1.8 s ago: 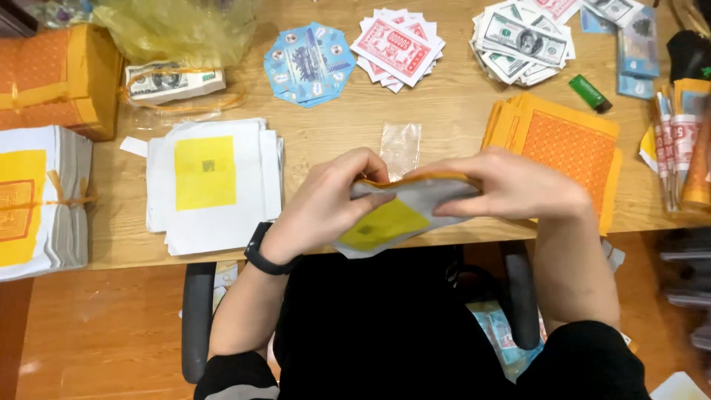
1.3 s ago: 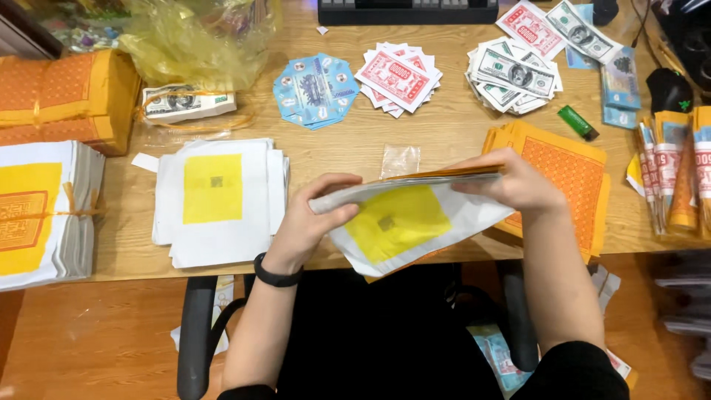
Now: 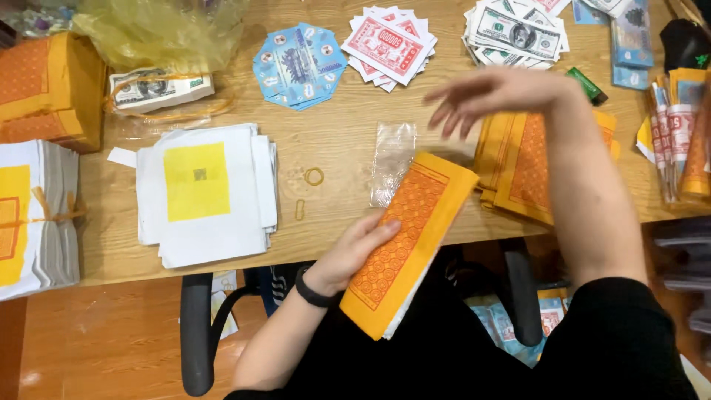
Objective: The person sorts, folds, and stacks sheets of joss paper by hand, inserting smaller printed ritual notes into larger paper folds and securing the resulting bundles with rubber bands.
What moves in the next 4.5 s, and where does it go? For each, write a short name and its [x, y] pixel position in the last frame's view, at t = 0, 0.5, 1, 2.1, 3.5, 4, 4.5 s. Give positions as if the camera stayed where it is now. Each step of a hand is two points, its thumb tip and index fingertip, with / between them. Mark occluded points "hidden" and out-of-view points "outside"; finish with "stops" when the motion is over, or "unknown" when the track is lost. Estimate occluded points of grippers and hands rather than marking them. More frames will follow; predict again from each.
orange and white joss paper bundle: [409, 242] [371, 216] [377, 182] [233, 171] [264, 193] [279, 169] [273, 171]
imitation hundred-dollar notes: [518, 33] [510, 26] [396, 163] [217, 167] [243, 209] [275, 186] [265, 179]
blue ritual notes: [298, 63] [298, 63] [298, 63] [304, 70] [282, 182] hidden hidden
left hand: [400, 227]/[416, 222] [359, 196]/[374, 187] [370, 163]/[381, 157] [217, 176]/[219, 157] [259, 194]/[265, 167] [275, 189]/[263, 163] [270, 183]/[272, 169]
right hand: [467, 126]/[424, 119] [514, 64]/[510, 32] [425, 139]/[407, 125] [270, 65]/[297, 61] [275, 190]/[268, 181] [296, 155]/[300, 129] [373, 75]/[375, 42]

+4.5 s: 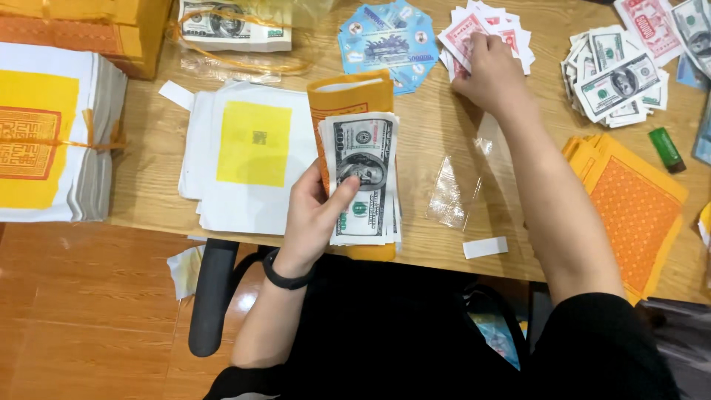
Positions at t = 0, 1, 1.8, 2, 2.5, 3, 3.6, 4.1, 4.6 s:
orange and white joss paper bundle: [358, 164] [409, 177] [380, 166] [388, 170] [231, 130] [263, 133] [404, 205] [424, 222] [449, 182]
imitation hundred-dollar notes: [362, 178] [412, 181] [382, 184] [382, 192] [239, 147] [269, 152] [399, 215] [417, 234] [445, 201]
red 500000 ritual note: [472, 42] [455, 192] [395, 192] [400, 200] [267, 146] [295, 159] [412, 225] [427, 245] [451, 208]
thin yellow rubber band: hidden hidden hidden hidden [385, 130] [376, 162] hidden hidden hidden
left hand: [354, 178]/[354, 160] [398, 172]/[400, 148] [372, 175]/[367, 150] [379, 190]/[367, 146] [250, 160]/[235, 127] [259, 159]/[249, 127] [387, 204]/[402, 185] [403, 218]/[417, 191] [434, 199]/[434, 165]
right hand: [460, 78]/[473, 43] [438, 177]/[457, 182] [438, 184]/[425, 149] [408, 183]/[413, 157] [393, 114]/[382, 112] [385, 158]/[385, 153] [427, 194]/[425, 182] [470, 232]/[460, 250] [449, 194]/[463, 158]

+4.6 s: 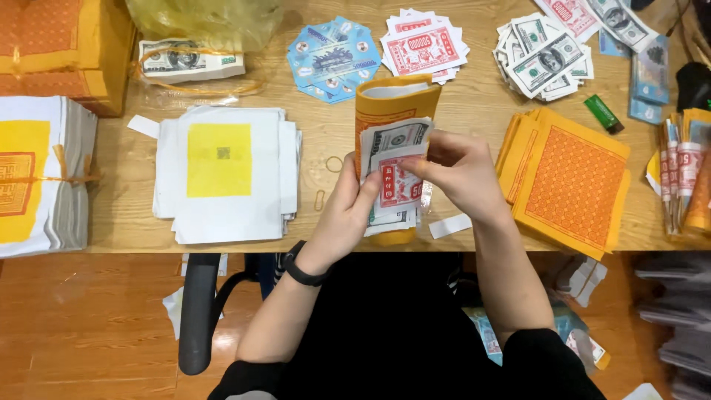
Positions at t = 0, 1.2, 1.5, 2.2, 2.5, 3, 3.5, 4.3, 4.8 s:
orange and white joss paper bundle: [393, 158] [463, 131] [467, 122] [446, 111] [502, 128] hidden hidden outside outside
imitation hundred-dollar notes: [393, 176] [445, 148] [453, 129] [425, 129] [473, 138] hidden hidden hidden hidden
red 500000 ritual note: [400, 181] [445, 159] [454, 142] [474, 135] [506, 145] hidden hidden outside outside
thin yellow rubber band: hidden [442, 134] [447, 131] [442, 139] [484, 144] hidden hidden hidden hidden
left hand: [379, 172]/[378, 145] [374, 132]/[395, 133] [406, 142]/[406, 96] [422, 135]/[420, 117] [448, 144]/[449, 118] [420, 156]/[429, 148] [401, 154]/[412, 154] [506, 199]/[517, 199] [554, 223]/[553, 205]
right hand: [396, 169]/[403, 135] [457, 133]/[473, 113] [473, 121]/[469, 114] [456, 174]/[463, 138] [524, 199]/[491, 179] unknown

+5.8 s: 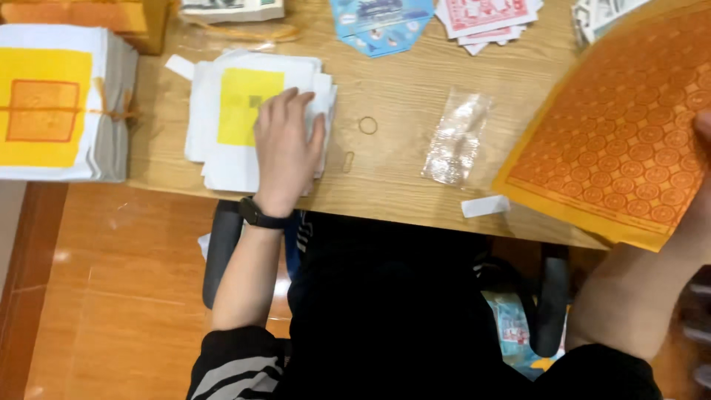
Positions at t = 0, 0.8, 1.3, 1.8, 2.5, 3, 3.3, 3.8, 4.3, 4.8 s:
orange patterned joss paper sheets: [562, 157] [423, 144] [417, 144] [417, 144] [417, 144] [417, 144] [417, 144] [417, 146] [419, 145] [466, 48]
white joss sheets with yellow square: [253, 120] [257, 123] [251, 118] [365, 135] [418, 142] [415, 142] [414, 142] [415, 144] [416, 144] [497, 80]
left hand: [334, 121]/[330, 98] [292, 138]/[277, 126] [283, 137]/[276, 133] [318, 113]/[302, 88] [377, 135]/[362, 102] [391, 136]/[388, 107] [401, 143]/[402, 137] [402, 143]/[404, 137] [403, 146]/[405, 138] [407, 132]/[403, 114]

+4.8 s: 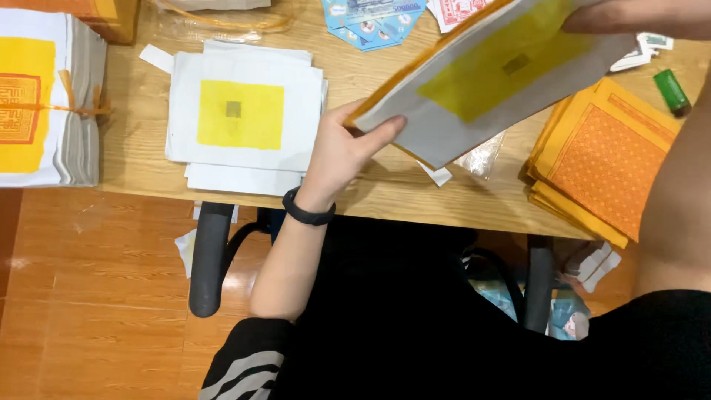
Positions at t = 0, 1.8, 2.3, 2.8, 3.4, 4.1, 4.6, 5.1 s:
orange patterned joss paper sheets: [467, 39] [462, 206] [461, 203] [430, 157] [413, 111] [329, 118] stops
white joss sheets with yellow square: [500, 72] [487, 211] [478, 221] [466, 162] hidden hidden hidden hidden
imitation hundred-dollar notes: hidden [616, 20] [635, 11] outside [427, 120] [333, 119] stops
blue ritual notes: [371, 8] [371, 8] [371, 8] [371, 8] [371, 8] outside outside outside
left hand: [410, 126]/[405, 107] [474, 192]/[481, 189] [474, 185]/[480, 187] [437, 139]/[449, 130] [409, 104]/[416, 92] [318, 116]/[320, 99] [324, 119]/[326, 105] [325, 122]/[327, 106]
right hand: [539, 50]/[521, 40] [632, 42]/[636, 20] unknown

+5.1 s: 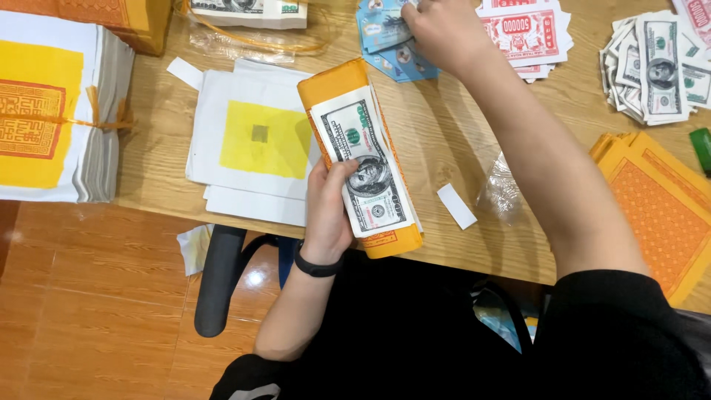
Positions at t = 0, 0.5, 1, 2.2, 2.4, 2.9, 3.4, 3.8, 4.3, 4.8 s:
orange patterned joss paper sheets: [361, 159] [345, 141] [382, 183] [382, 156] [380, 158] [384, 159] [452, 144] [456, 173] [476, 192] [480, 198]
imitation hundred-dollar notes: [364, 164] [347, 160] [366, 205] [391, 178] [387, 178] [388, 174] [452, 162] [452, 181] [466, 203] [474, 212]
blue ritual notes: [394, 24] [416, 42] [419, 166] hidden hidden hidden hidden hidden hidden hidden
red 500000 ritual note: [520, 33] [520, 33] [520, 33] [520, 33] [513, 39] [546, 16] [544, 152] [524, 192] [513, 225] [478, 216]
left hand: [355, 163]/[358, 146] [339, 157]/[335, 136] [372, 173]/[389, 154] [382, 173]/[374, 138] [379, 174]/[377, 146] [382, 165]/[383, 137] [450, 156]/[446, 132] [448, 170]/[447, 141] [455, 193]/[458, 162] [472, 191]/[472, 169]
right hand: [424, 38]/[418, 21] [436, 43]/[456, 50] [420, 170]/[413, 125] [452, 106]/[440, 79] [521, 60]/[513, 45] [548, 35]/[538, 7] [511, 171]/[502, 155] [506, 200]/[521, 155] [543, 215]/[531, 155] [469, 198]/[512, 158]

